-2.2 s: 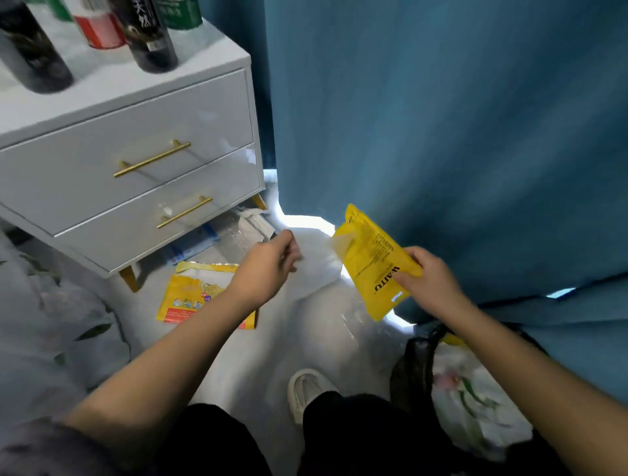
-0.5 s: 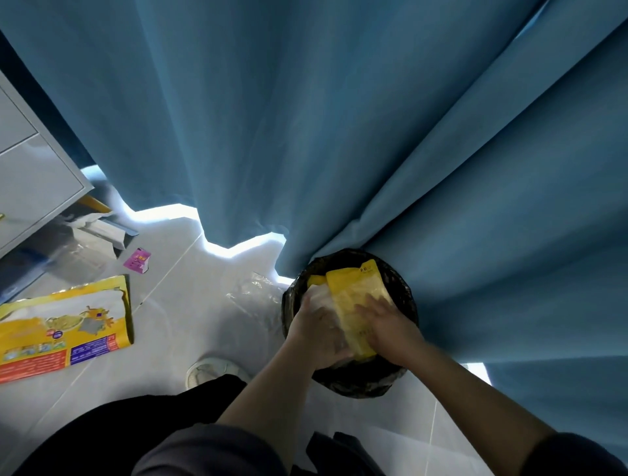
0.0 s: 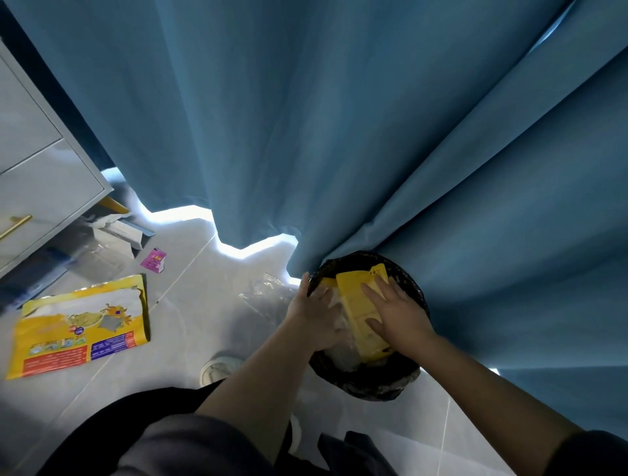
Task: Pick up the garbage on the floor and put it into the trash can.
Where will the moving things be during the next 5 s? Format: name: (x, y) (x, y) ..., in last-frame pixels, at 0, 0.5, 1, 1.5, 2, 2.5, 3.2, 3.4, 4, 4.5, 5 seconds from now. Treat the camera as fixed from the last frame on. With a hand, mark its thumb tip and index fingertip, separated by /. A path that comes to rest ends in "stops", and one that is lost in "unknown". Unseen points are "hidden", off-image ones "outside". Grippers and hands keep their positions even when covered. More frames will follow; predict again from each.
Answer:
small yellow pouch with black text: (363, 306) (373, 283) stops
translucent plastic bag: (339, 329) (327, 342) (327, 342) (327, 342) (327, 342) (327, 342) (327, 342) (327, 342) (327, 342) (327, 342) hidden
large yellow cartoon-printed package: (80, 326) (80, 326) (80, 326) (82, 324) (109, 337) (117, 349) (124, 365) (119, 356) (155, 244) (307, 259) (347, 292)
crinkled clear plastic wrapper: (267, 294) (267, 294) (267, 294) (267, 294) (267, 294) (278, 288) (255, 296) (234, 297) (218, 208) (357, 221) (379, 264)
left hand: (351, 328)/(344, 296) (180, 292)/(176, 263) (146, 323)/(134, 307) (148, 330)/(132, 315) (123, 328)/(104, 296) (124, 334)/(101, 301) (87, 335)/(89, 329) (77, 331)/(84, 325) (96, 232)/(101, 220) (261, 245)/(263, 244) (311, 283)/(320, 280)
right hand: (364, 316)/(362, 279) (241, 288)/(234, 258) (230, 304)/(212, 284) (242, 305)/(223, 283) (238, 292)/(237, 278) (262, 286)/(253, 273) (253, 277)/(251, 282) (233, 277)/(229, 284) (218, 220)/(213, 216) (343, 240)/(359, 232) (371, 278)/(372, 267)

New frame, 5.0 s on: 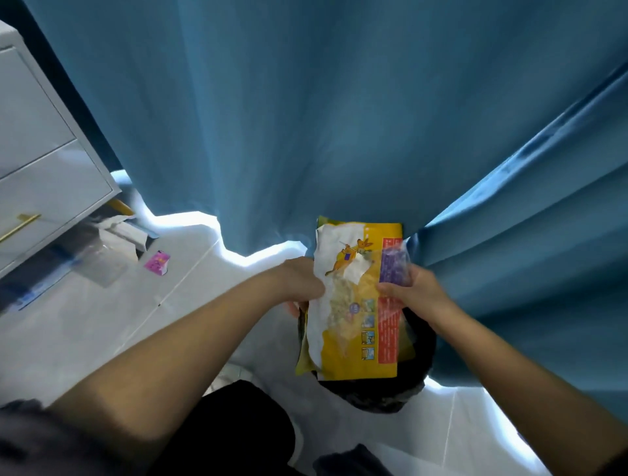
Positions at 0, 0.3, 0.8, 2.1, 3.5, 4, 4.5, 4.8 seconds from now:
large yellow cartoon-printed package: (353, 300) (353, 328) (376, 319) (359, 325) hidden hidden hidden hidden
crinkled clear plastic wrapper: (385, 273) (378, 295) (395, 301) (371, 305) hidden hidden hidden hidden
blue plastic packet: (44, 280) (44, 280) (44, 280) (44, 280) (44, 280) (44, 280) (47, 275) (60, 307)
thin clear plastic film: hidden hidden hidden hidden hidden hidden (93, 237) (105, 260)
flattened white carton with tissue: (126, 237) (126, 237) (126, 237) (126, 237) (126, 237) (126, 237) (131, 249) (141, 272)
left hand: (317, 290)/(325, 288) (315, 309)/(317, 310) (335, 297)/(331, 298) (341, 348)/(337, 319) (113, 313)/(86, 283) (78, 290)/(41, 271) (75, 285)/(54, 270) (96, 315)/(80, 304)
right hand: (377, 287)/(378, 276) (376, 307)/(374, 298) (393, 307)/(394, 304) (369, 345)/(358, 313) (188, 287)/(173, 253) (136, 269)/(122, 235) (137, 266)/(121, 245) (150, 291)/(134, 273)

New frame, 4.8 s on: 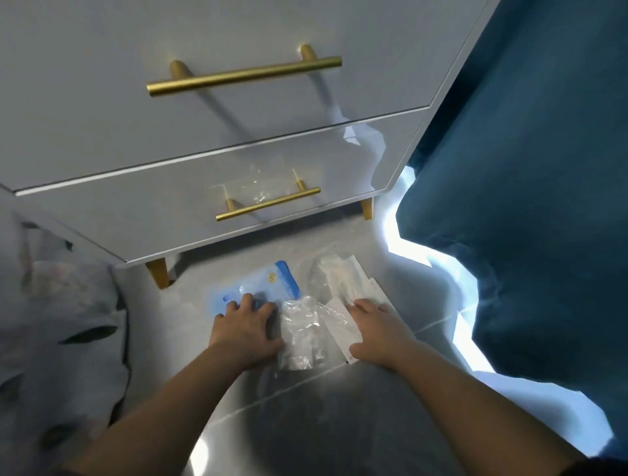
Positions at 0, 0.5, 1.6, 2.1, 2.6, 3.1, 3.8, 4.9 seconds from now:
blue plastic packet: (255, 292) (221, 373) (245, 361) outside hidden outside outside outside
thin clear plastic film: (332, 273) (343, 326) (395, 330) outside hidden outside outside outside
clear rectangular plastic sleeve: (300, 334) (300, 334) (300, 334) (300, 334) (300, 334) (300, 334) (300, 334) (288, 382)
flattened white carton with tissue: (351, 304) (355, 381) (365, 403) (365, 403) (365, 403) (365, 403) (365, 403) (346, 403)
left hand: (285, 334)/(274, 302) (250, 388)/(222, 347) (245, 357)/(238, 364) outside unknown
right hand: (354, 343)/(342, 300) (376, 410)/(376, 373) (410, 349)/(413, 360) outside unknown

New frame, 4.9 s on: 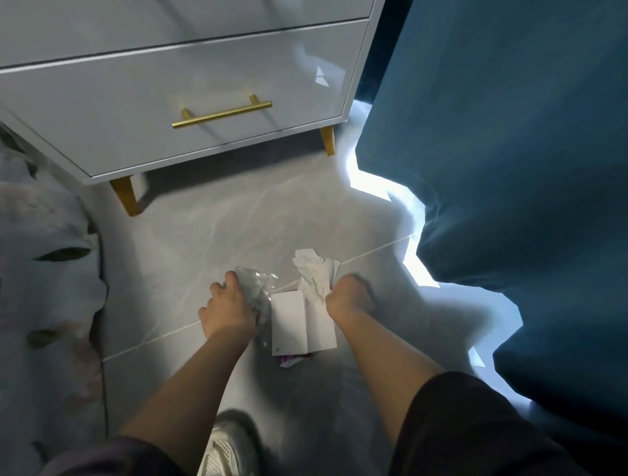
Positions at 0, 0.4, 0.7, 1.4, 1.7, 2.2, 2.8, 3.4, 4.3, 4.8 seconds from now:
clear rectangular plastic sleeve: (255, 294) (246, 299) (248, 303) (426, 347) outside outside outside outside stops
flattened white carton with tissue: (306, 309) (305, 306) (324, 306) (596, 437) outside hidden outside outside outside outside
small pink sachet: (291, 360) (291, 360) (291, 360) (291, 360) (291, 360) (291, 360) (291, 360) (312, 364) (316, 362) (592, 404)
left hand: (254, 309)/(233, 288) (251, 313)/(229, 300) (236, 293)/(230, 289) (392, 346)/(415, 345) outside unknown
right hand: (330, 297)/(345, 287) (335, 298)/(334, 302) (351, 293)/(350, 302) outside outside unknown

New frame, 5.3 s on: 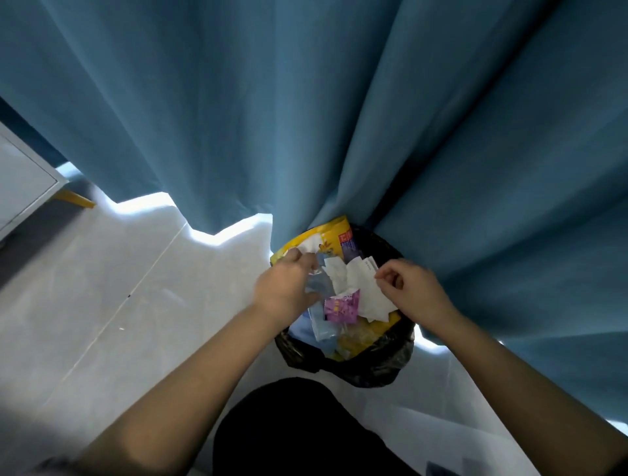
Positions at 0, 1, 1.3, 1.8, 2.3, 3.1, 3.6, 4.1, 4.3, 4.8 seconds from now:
flattened white carton with tissue: (363, 287) outside stops
trash can covered with black bag: (345, 304) (341, 305) (332, 288) (288, 323) outside hidden hidden hidden hidden hidden
left hand: (319, 292)/(315, 263) (275, 296)/(267, 295) (249, 259)/(247, 259) (65, 206)/(34, 183) outside unknown
right hand: (375, 282)/(375, 279) (407, 291)/(410, 273) (417, 273)/(415, 261) (508, 276)/(490, 275) (322, 440)/(292, 388) unknown

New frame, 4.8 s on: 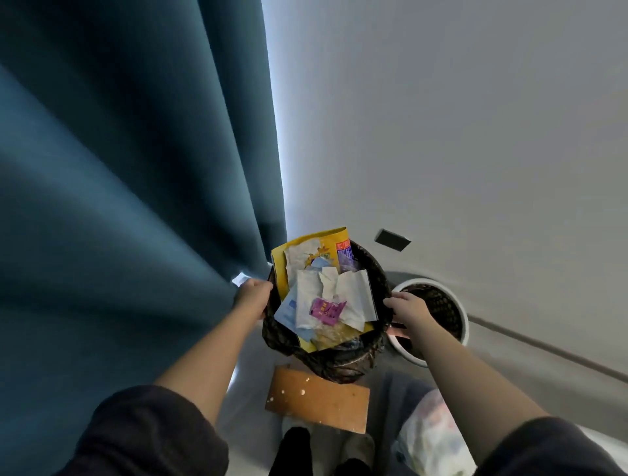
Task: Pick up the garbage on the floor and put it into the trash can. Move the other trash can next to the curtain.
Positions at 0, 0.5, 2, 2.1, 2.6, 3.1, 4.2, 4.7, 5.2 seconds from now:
trash can covered with black bag: (328, 307) (327, 295) (327, 281) (327, 281) (327, 281) (327, 281) (327, 281) hidden hidden
white-rimmed mesh trash can: (428, 320) (428, 320) (427, 319) (426, 321) (437, 321) (462, 324) outside outside outside
left hand: (270, 291)/(268, 291) (293, 280)/(290, 282) (393, 314)/(385, 304) (393, 316)/(389, 311) (394, 314)/(389, 305) (389, 313)/(386, 299) outside outside outside
right hand: (385, 305)/(384, 297) (364, 297)/(360, 287) (450, 331)/(466, 327) (453, 334)/(466, 332) (479, 345)/(473, 342) (533, 345)/(524, 347) outside outside outside

